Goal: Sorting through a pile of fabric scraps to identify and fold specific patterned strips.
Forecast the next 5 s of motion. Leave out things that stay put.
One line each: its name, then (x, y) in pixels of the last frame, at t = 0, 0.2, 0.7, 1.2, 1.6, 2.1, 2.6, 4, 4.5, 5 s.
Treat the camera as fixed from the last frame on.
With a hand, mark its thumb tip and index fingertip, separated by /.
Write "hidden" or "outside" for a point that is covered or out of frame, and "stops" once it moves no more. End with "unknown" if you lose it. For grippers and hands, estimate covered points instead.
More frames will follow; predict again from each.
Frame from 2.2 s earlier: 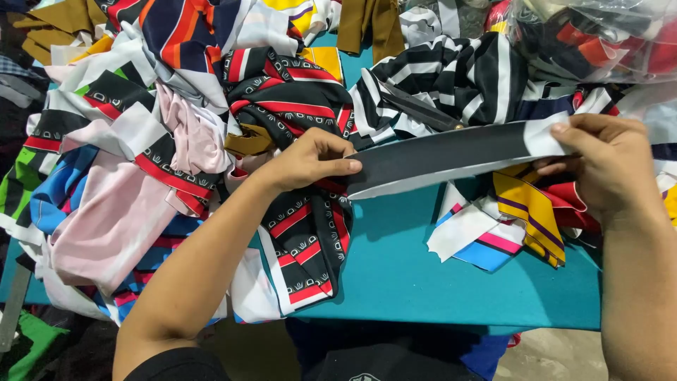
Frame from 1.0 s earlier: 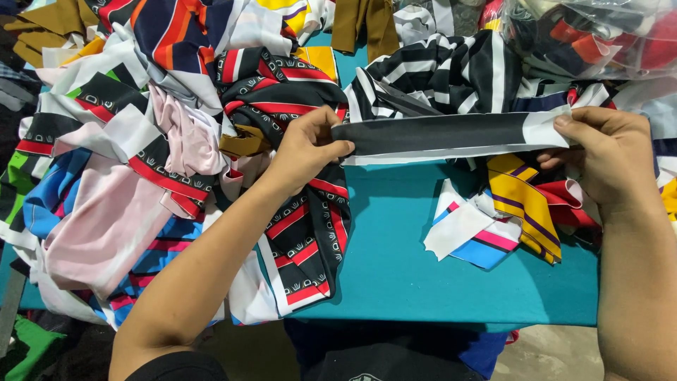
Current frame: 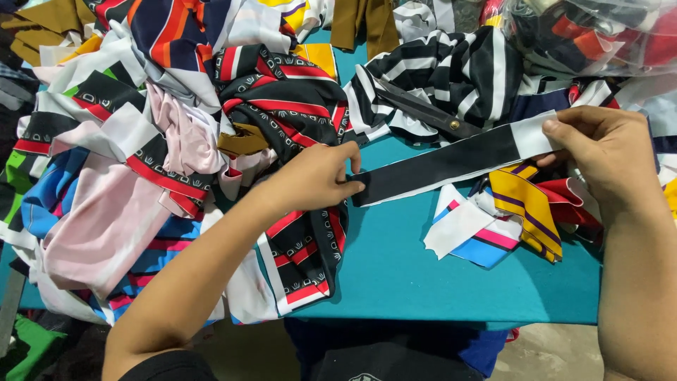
black fabric strip with white edges: (455, 161) (457, 160) (450, 166) (367, 191) (410, 179) (408, 180) (407, 180) (421, 183) (417, 183) (424, 175)
left hand: (362, 188)/(357, 173) (385, 192)/(389, 176) (396, 191)/(393, 185) (368, 154)/(368, 157) (379, 194)/(382, 184) (380, 194)/(376, 194) (378, 197)/(377, 196) (379, 211)/(389, 213) (392, 220)/(383, 212) (415, 198)/(419, 189)
right hand: (542, 127)/(542, 128) (547, 128)/(549, 126) (515, 136)/(514, 128) (381, 178)/(376, 172) (449, 154)/(448, 149) (439, 176)/(443, 151) (439, 170)/(435, 153) (452, 162)/(453, 152) (449, 161)/(449, 151) (434, 168)/(435, 162)

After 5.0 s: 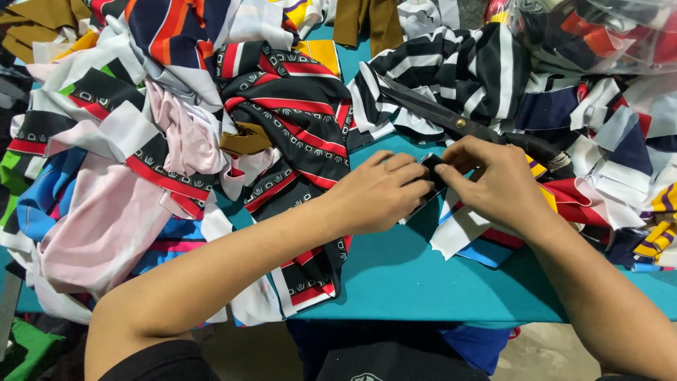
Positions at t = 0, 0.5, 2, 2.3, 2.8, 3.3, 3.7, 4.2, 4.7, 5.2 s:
black fabric strip with white edges: (431, 175) (391, 206) (407, 188) (410, 189) (411, 183) (406, 186) (411, 178) (410, 176) (402, 190) (404, 194)
left hand: (421, 197)/(425, 189) (380, 177)/(381, 176) (410, 189)/(415, 193) (411, 191)/(411, 202) (408, 190)/(411, 181) (411, 187)/(424, 152) (404, 182)/(417, 172) (408, 176)/(408, 180) (369, 167)/(398, 153) (396, 182)/(394, 180)
right hand: (441, 167)/(441, 161) (402, 200)/(394, 192) (422, 178)/(416, 176) (423, 175)/(421, 171) (421, 177)/(419, 164) (423, 177)/(419, 165) (423, 174)/(419, 162) (437, 166)/(431, 156) (427, 209)/(415, 209) (426, 221)/(415, 216)

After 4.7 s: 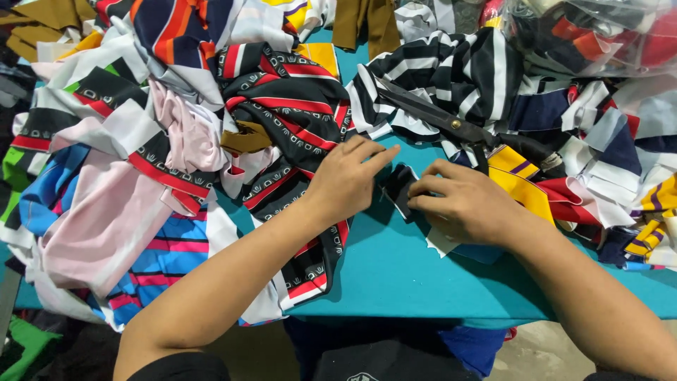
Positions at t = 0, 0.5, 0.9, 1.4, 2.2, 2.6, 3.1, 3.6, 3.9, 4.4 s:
black fabric strip with white edges: (399, 189) (401, 193) (409, 198) (413, 197) (402, 199) (403, 192) (408, 180) stops
left hand: (367, 166)/(396, 153) (393, 181)/(391, 180) (404, 205)/(418, 189) (404, 204)/(417, 177) (396, 192)/(393, 188) (416, 205)/(417, 176) (408, 186)/(407, 172) (403, 190)/(408, 173) (402, 191)/(412, 163) (408, 185)/(414, 168)
right hand: (424, 208)/(411, 208) (422, 219)/(411, 214) (427, 214)/(415, 206) (423, 206)/(418, 196) (413, 212)/(402, 197) (417, 200)/(410, 186) (417, 190)/(410, 171) stops

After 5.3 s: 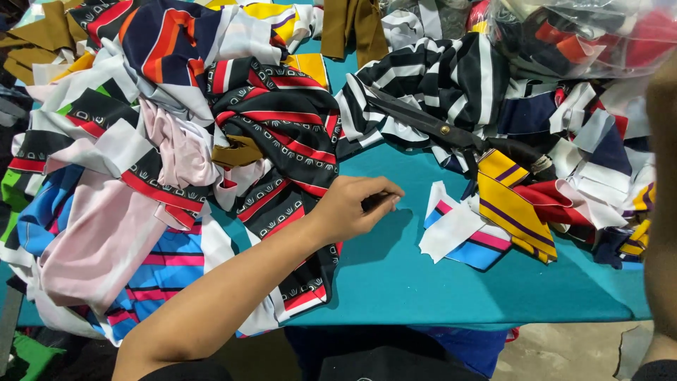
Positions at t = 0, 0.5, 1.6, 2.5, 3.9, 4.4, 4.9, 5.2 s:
left hand: (395, 202)/(402, 196) (396, 206)/(408, 192) (459, 259)/(485, 218) (436, 229)/(446, 226) (474, 207)/(526, 196) (495, 211)/(516, 195) (510, 257)/(516, 261) (500, 264)/(514, 274)

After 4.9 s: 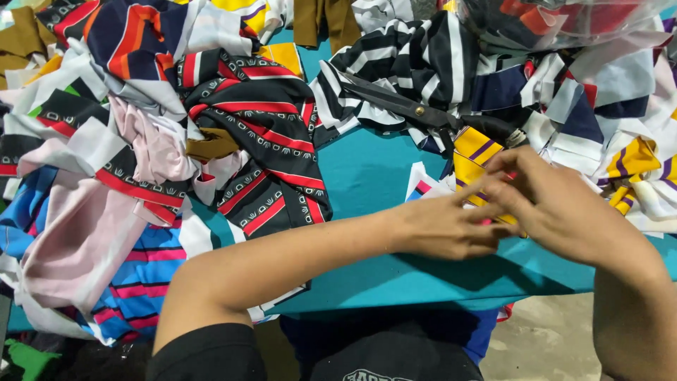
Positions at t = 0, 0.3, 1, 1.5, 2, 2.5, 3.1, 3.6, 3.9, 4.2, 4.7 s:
yellow fabric strip with purple stripe: (476, 164) (476, 164) (476, 164) (476, 164) (501, 199) (418, 188) (375, 171) (398, 130) (366, 155) (361, 155) (409, 104)
left hand: (486, 235)/(492, 239) (476, 243)/(490, 252) (544, 331)/(593, 339) (492, 243)/(534, 225) (470, 189)/(486, 162) (391, 156)/(386, 156) (393, 163)/(387, 155) (363, 146)/(378, 155) (361, 138)/(377, 130) (377, 159)/(370, 85) (405, 217)/(401, 224)
right hand: (479, 196)/(488, 166) (458, 226)/(456, 227) (493, 264)/(518, 264) (519, 204)/(496, 199) (500, 169)/(505, 136) (489, 158)/(486, 137) (415, 157)/(394, 155) (484, 107)/(471, 90) (424, 155)/(429, 121) (398, 155)/(388, 140) (465, 83)/(456, 62)

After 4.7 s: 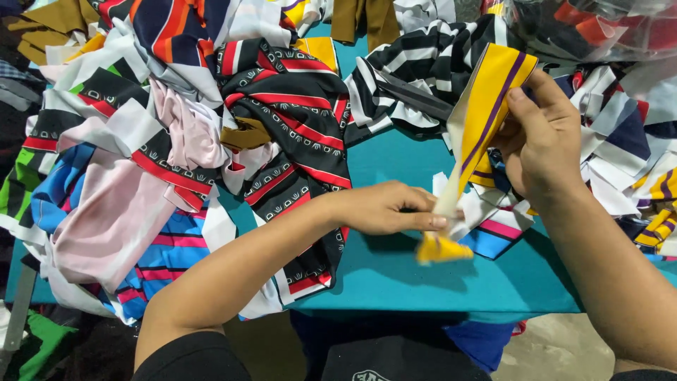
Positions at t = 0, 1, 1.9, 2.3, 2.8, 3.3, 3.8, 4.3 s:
yellow fabric strip with purple stripe: (489, 106) (444, 182) (432, 160) (425, 166) (443, 153) (436, 149) (436, 164) (427, 156)
left hand: (441, 222)/(432, 229) (422, 156)/(424, 100) (391, 115)/(387, 81) (395, 141)/(419, 130) (434, 183)/(420, 169) (400, 123)/(417, 130) (413, 163)/(430, 134) (402, 142)/(413, 121)
right hand: (514, 89)/(504, 67) (441, 166)/(440, 97) (438, 166)/(416, 158) (438, 179)/(412, 172) (449, 175)/(426, 144) (433, 169)/(436, 131) (438, 163)/(426, 138) (439, 164)/(429, 131)

